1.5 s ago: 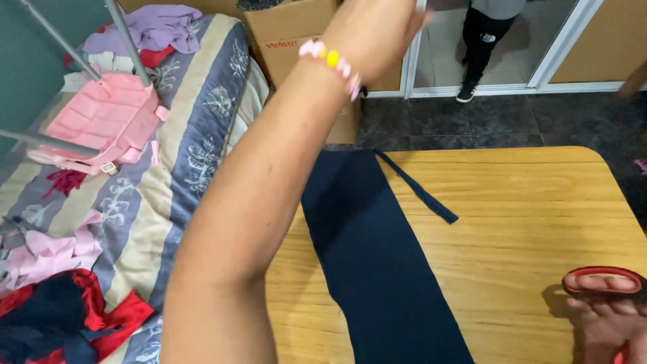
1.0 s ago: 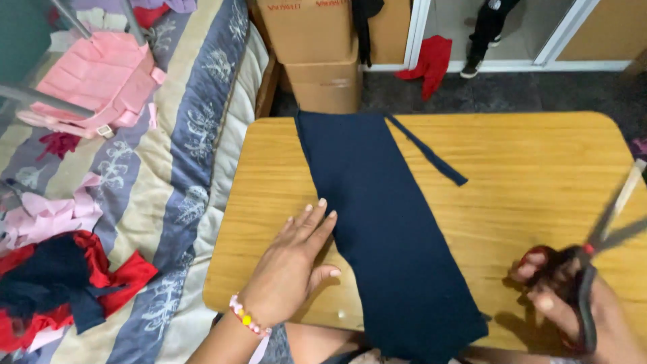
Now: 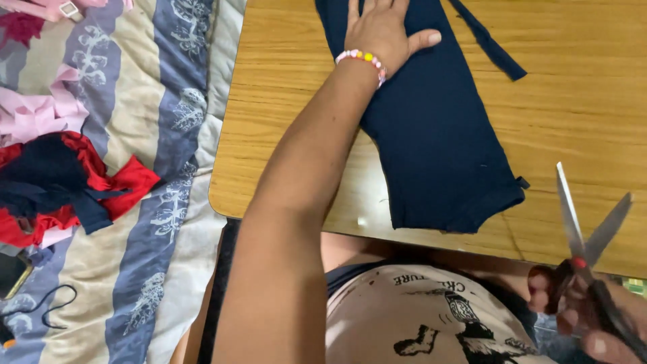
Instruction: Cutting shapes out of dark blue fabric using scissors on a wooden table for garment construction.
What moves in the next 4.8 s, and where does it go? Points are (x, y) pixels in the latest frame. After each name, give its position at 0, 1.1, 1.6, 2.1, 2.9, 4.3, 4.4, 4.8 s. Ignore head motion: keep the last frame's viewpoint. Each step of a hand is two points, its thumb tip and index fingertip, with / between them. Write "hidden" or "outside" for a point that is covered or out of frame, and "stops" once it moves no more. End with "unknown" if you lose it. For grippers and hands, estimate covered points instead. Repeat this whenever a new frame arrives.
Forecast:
dark blue fabric panel: hidden (441, 97) (466, 101) (466, 101) (465, 100) (454, 97) (453, 96) (446, 100)
red and black scissors: (579, 266) (571, 305) (539, 317) (498, 295) (491, 280) (486, 265) (485, 261) (486, 254)
right hand: (578, 325)/(549, 276) (600, 319)/(578, 323) outside (516, 346)/(521, 362) (499, 329)/(488, 334) (486, 307)/(500, 329) (489, 303)/(495, 332) (488, 298)/(490, 305)

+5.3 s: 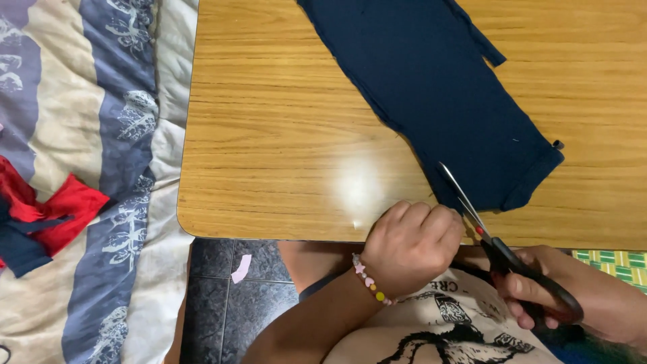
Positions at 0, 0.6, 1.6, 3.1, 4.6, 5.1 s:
dark blue fabric panel: (435, 91) (430, 96) (424, 97) (418, 90) (410, 87) (409, 83)
red and black scissors: (482, 234) (482, 227) (478, 208) (470, 182) (461, 156) (458, 146)
left hand: (452, 215)/(448, 228) (451, 220)/(444, 233) (446, 220)/(441, 235) (436, 218)/(432, 245) stops
right hand: (496, 277)/(479, 283) (491, 270)/(515, 292) (490, 251)/(519, 277) (485, 222)/(535, 260) (478, 199)/(532, 212) (480, 185)/(535, 200)

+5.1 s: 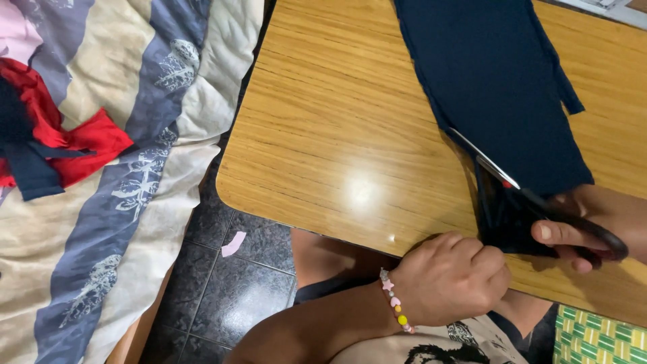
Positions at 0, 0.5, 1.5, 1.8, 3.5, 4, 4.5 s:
dark blue fabric panel: (497, 111) (494, 107) (492, 103) (492, 104) (509, 110) (536, 96) (538, 131)
red and black scissors: (512, 185) (508, 175) (504, 163) (504, 160) hidden outside outside
small dark blue fabric scrap: hidden (479, 209) (476, 209) (476, 208) (340, 198) (316, 139) (316, 139)
left hand: (488, 256)/(482, 281) (486, 259)/(479, 284) (481, 259)/(478, 284) (483, 258)/(479, 282) (328, 132)/(332, 120) (515, 173)/(570, 136) (563, 289)/(631, 215)
right hand: (524, 230)/(580, 259) (527, 219)/(565, 237) (532, 200)/(553, 209) (535, 195)/(550, 207) unknown

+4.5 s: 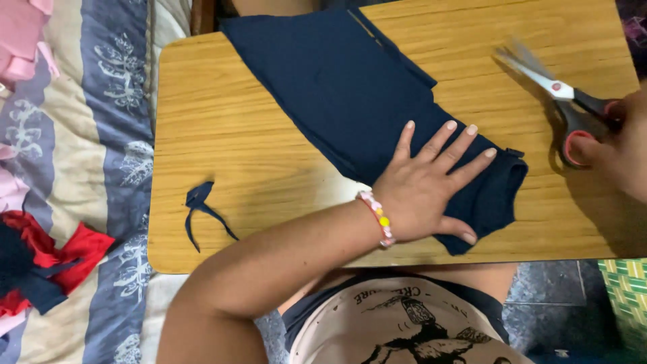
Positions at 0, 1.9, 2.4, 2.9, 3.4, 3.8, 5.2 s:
dark blue fabric panel: (374, 116) (375, 189) (377, 189) (376, 190) (384, 197) (378, 185) (364, 148)
red and black scissors: (561, 91) (517, 91) stops
left hand: (473, 241)/(493, 154) (214, 253)/(208, 214) (180, 225)/(183, 219) (174, 215)/(166, 223) (169, 236)/(173, 220) (180, 203)/(156, 219) (136, 127)/(138, 129)

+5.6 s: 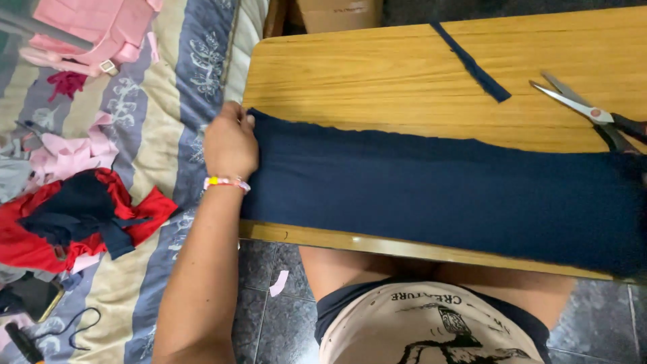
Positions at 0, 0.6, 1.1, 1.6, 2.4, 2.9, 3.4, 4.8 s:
left hand: (248, 118)/(244, 120) (325, 140)/(316, 123) (330, 176)/(316, 120) (300, 177)/(273, 125) (295, 142)/(265, 95) (335, 184)/(324, 123) (402, 233)/(412, 155) (397, 181)/(409, 143)

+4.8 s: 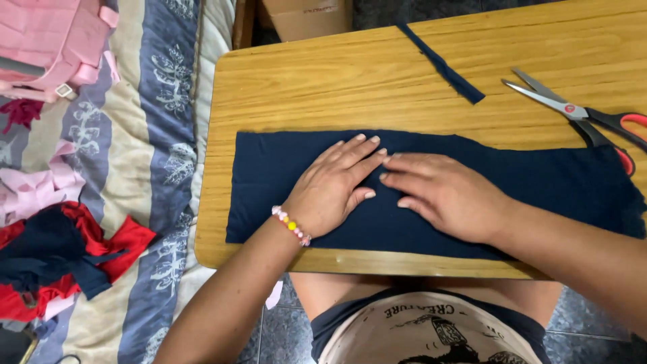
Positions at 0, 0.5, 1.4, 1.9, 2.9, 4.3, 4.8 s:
dark blue fabric panel: (425, 197) (425, 197) (425, 197) (425, 197) (425, 197) (423, 192) (410, 119)
left hand: (376, 194)/(384, 154) (355, 199)/(344, 128) (303, 230)/(276, 162) (314, 301)/(298, 222) (372, 235)/(374, 190) (259, 144)/(262, 131) (211, 154)/(228, 157)
right hand: (397, 207)/(386, 173) (409, 215)/(418, 133) (469, 245)/(483, 158) (482, 321)/(477, 234) (437, 265)/(430, 196) (574, 189)/(568, 175) unknown

